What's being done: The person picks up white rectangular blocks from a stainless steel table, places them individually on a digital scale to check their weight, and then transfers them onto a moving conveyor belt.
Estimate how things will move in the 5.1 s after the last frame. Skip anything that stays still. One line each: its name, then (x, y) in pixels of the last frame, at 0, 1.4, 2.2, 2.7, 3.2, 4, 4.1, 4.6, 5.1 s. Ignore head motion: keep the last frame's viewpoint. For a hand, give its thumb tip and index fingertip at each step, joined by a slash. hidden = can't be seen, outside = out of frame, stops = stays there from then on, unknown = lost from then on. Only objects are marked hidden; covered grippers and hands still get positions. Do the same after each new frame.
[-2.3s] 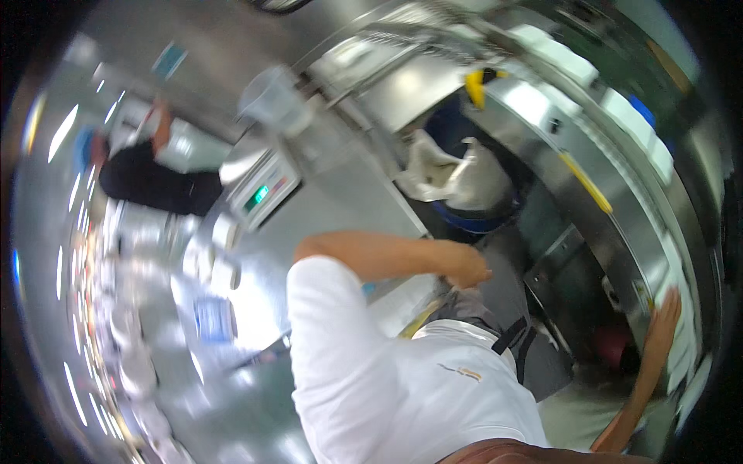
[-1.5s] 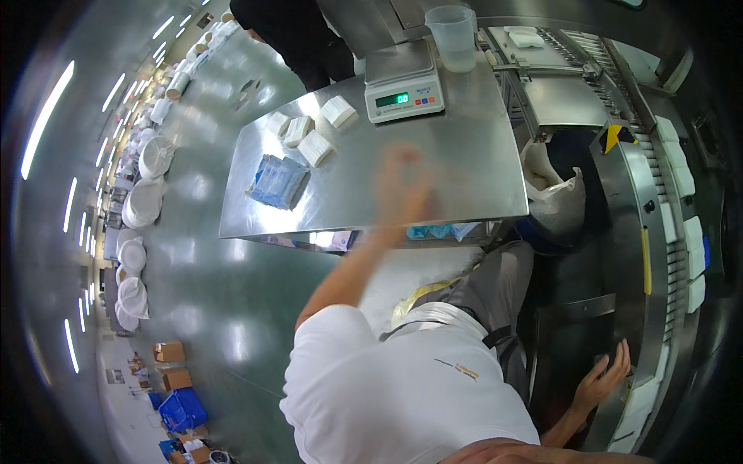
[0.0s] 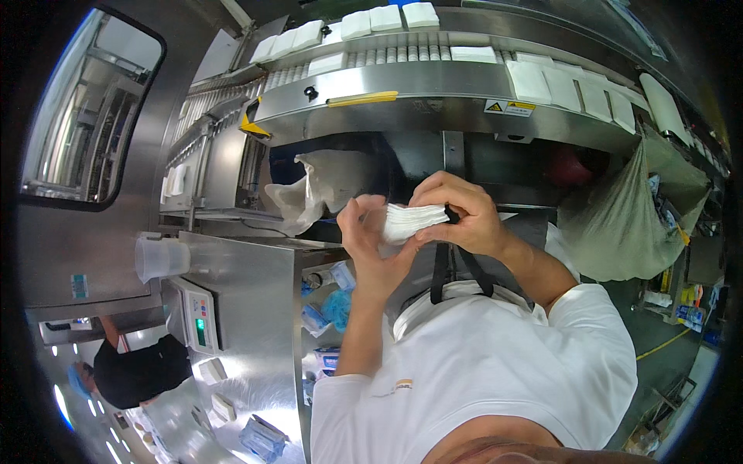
white folded wipe stack: (411, 222) (462, 212) (369, 249) (185, 326) (188, 328) hidden hidden hidden (132, 277)
left hand: (434, 239)/(349, 192) (446, 214)/(445, 201) (365, 256)/(349, 238) (172, 341)/(172, 342) (170, 347)/(183, 346) (186, 339)/(169, 328) (176, 322)/(164, 314) (160, 303)/(153, 296) (120, 295)/(116, 300)
right hand: (421, 242)/(416, 209) (465, 191)/(469, 186) (384, 243)/(382, 229) (365, 250)/(361, 245) (388, 233)/(386, 229) (412, 237)/(408, 233) (410, 241)/(409, 237) (417, 234)/(422, 234) (442, 230)/(443, 231)

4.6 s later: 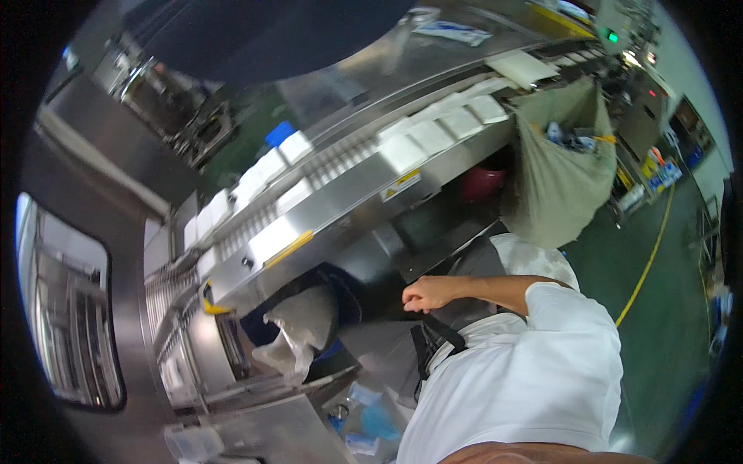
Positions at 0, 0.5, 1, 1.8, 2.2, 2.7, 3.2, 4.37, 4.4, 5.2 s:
white folded wipe stack: hidden outside (183, 444) (190, 442) (188, 443) outside outside (254, 431) (263, 415) (216, 306)
left hand: outside outside (173, 442)/(164, 445) (181, 437)/(176, 443) (176, 443)/(170, 446) outside outside (242, 449)/(222, 448) (251, 433)/(231, 431) (244, 312)/(239, 301)
right hand: (408, 309)/(412, 308) (425, 294)/(426, 294) (423, 295)/(423, 295) (426, 289)/(425, 288) (426, 286)/(425, 286) (412, 301)/(416, 299) (415, 294)/(412, 295) (341, 336)/(322, 316) (338, 342)/(314, 318) (230, 310)/(228, 296)

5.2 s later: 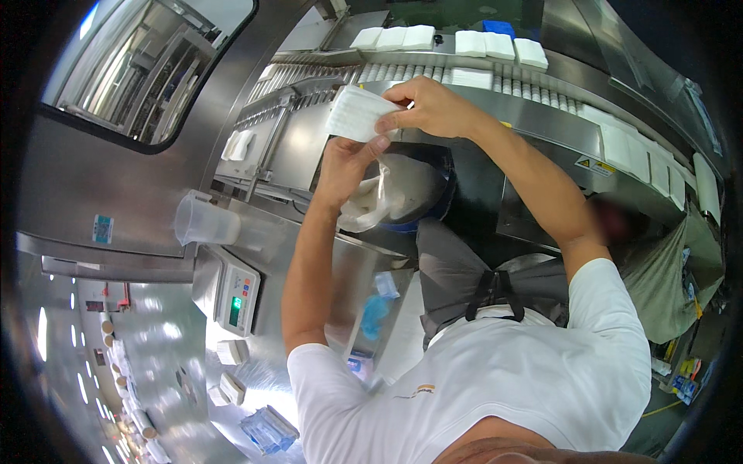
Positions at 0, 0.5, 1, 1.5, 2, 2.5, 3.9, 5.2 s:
white folded wipe stack: (361, 115) (356, 108) (481, 69) (555, 60) stops
white folded wipe stack: (232, 389) hidden hidden hidden hidden hidden hidden (469, 201)
left hand: (385, 141)/(385, 128) (366, 137)/(364, 116) (387, 187)/(383, 171) (392, 191)/(387, 178) (357, 194)/(351, 178) (302, 313)/(287, 309) (251, 303)/(234, 300) (468, 208)/(461, 181)
right hand: (380, 128)/(383, 115) (376, 118)/(389, 112) (615, 87)/(616, 96) (557, 53)/(564, 70) (568, 113)/(566, 106) (510, 206)/(509, 190) (493, 213)/(491, 200) (493, 218)/(494, 198)

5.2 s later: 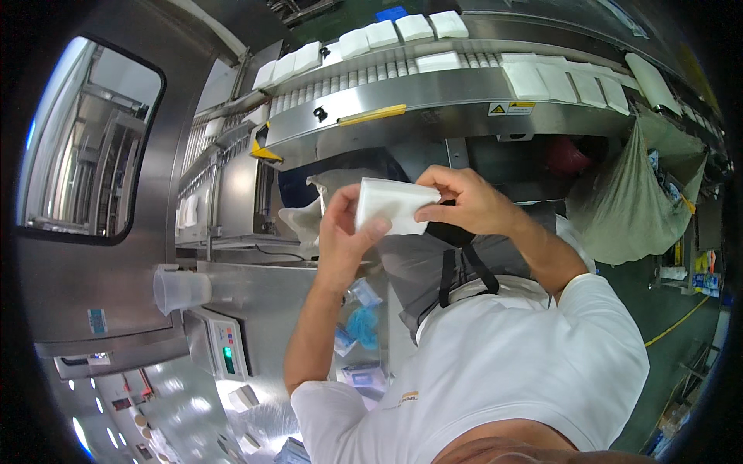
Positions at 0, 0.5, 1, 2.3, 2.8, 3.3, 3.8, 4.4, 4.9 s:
white folded wipe stack: (395, 206) (378, 215) (240, 307) (208, 352) (208, 354) (206, 351) (206, 351) (178, 329) (153, 306)
left hand: (388, 217)/(375, 193) (361, 216)/(354, 203) (225, 321)/(228, 319) (198, 359)/(214, 364) (193, 363)/(211, 372) (192, 374)/(218, 376) (193, 364)/(215, 365) (185, 296)/(175, 299) (149, 312)/(143, 323)
right hand: (419, 216)/(416, 196) (394, 214)/(397, 199) (400, 237)/(390, 232) (423, 208)/(422, 209) (431, 208)/(428, 210) (436, 204)/(436, 207) (441, 204)/(439, 207) (435, 223)/(439, 226) (457, 215)/(457, 218)

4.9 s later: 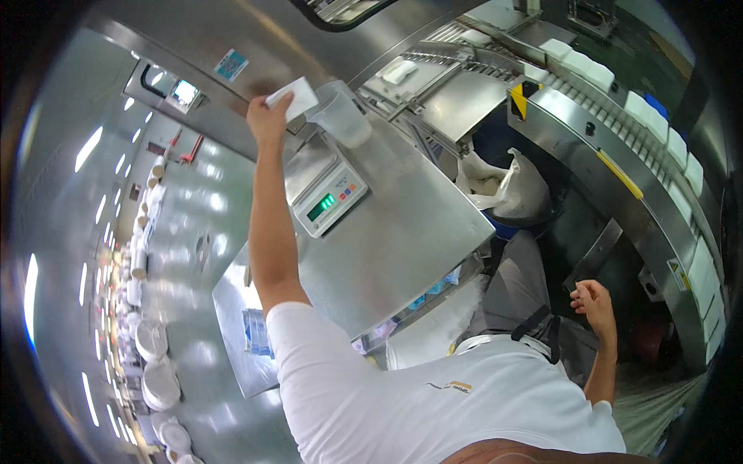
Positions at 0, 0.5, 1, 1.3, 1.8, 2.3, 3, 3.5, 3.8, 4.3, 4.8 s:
white folded wipe stack: (293, 100) (329, 109) (330, 113) (322, 104) (303, 146) (288, 182) (290, 184) (413, 163) (492, 147) (473, 101) (486, 98)
left hand: (286, 100)/(269, 103) (328, 100)/(311, 96) (335, 107)/(317, 103) (309, 96)/(295, 90) (365, 88)/(355, 91) (266, 180)/(275, 195) (279, 182)/(281, 194) (409, 162)/(396, 144) (496, 150)/(488, 126) (498, 128)/(503, 113) (510, 124)/(512, 111)
right hand: (581, 285)/(576, 287) (582, 287)/(577, 288) (585, 287)/(580, 288) (589, 290)/(583, 292) (577, 282)/(572, 288) (588, 288)/(582, 291) (583, 288)/(578, 289) (531, 228)/(539, 179) (508, 176)/(518, 154) (506, 127)/(519, 114) (513, 116)/(516, 102)

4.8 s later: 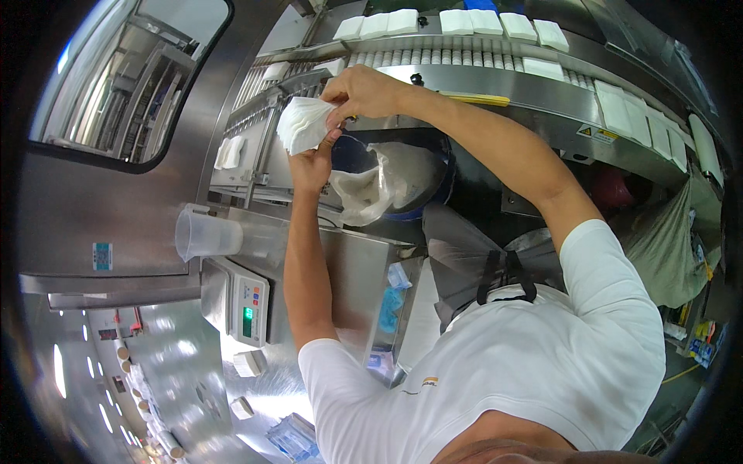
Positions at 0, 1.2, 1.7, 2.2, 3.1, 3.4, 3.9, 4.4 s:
white folded wipe stack: (304, 124) (558, 95) (570, 38) (561, 38) (561, 38) (561, 38) (561, 38) hidden
white folded wipe stack: (250, 363) (250, 363) (250, 363) (250, 363) hidden hidden (377, 220) (285, 269)
left hand: (338, 132)/(331, 118) (553, 72)/(539, 70) (508, 153)/(497, 128) (306, 281)/(289, 281) (224, 295)/(212, 299) (266, 259)/(247, 252) (391, 216)/(374, 210) (276, 287)/(271, 282)
right hand: (333, 125)/(329, 109) (573, 98)/(561, 93) (587, 49)/(590, 44) (592, 61)/(587, 44) (534, 151)/(531, 128) (509, 176)/(508, 157) (412, 229)/(405, 206) (440, 251)/(427, 237)

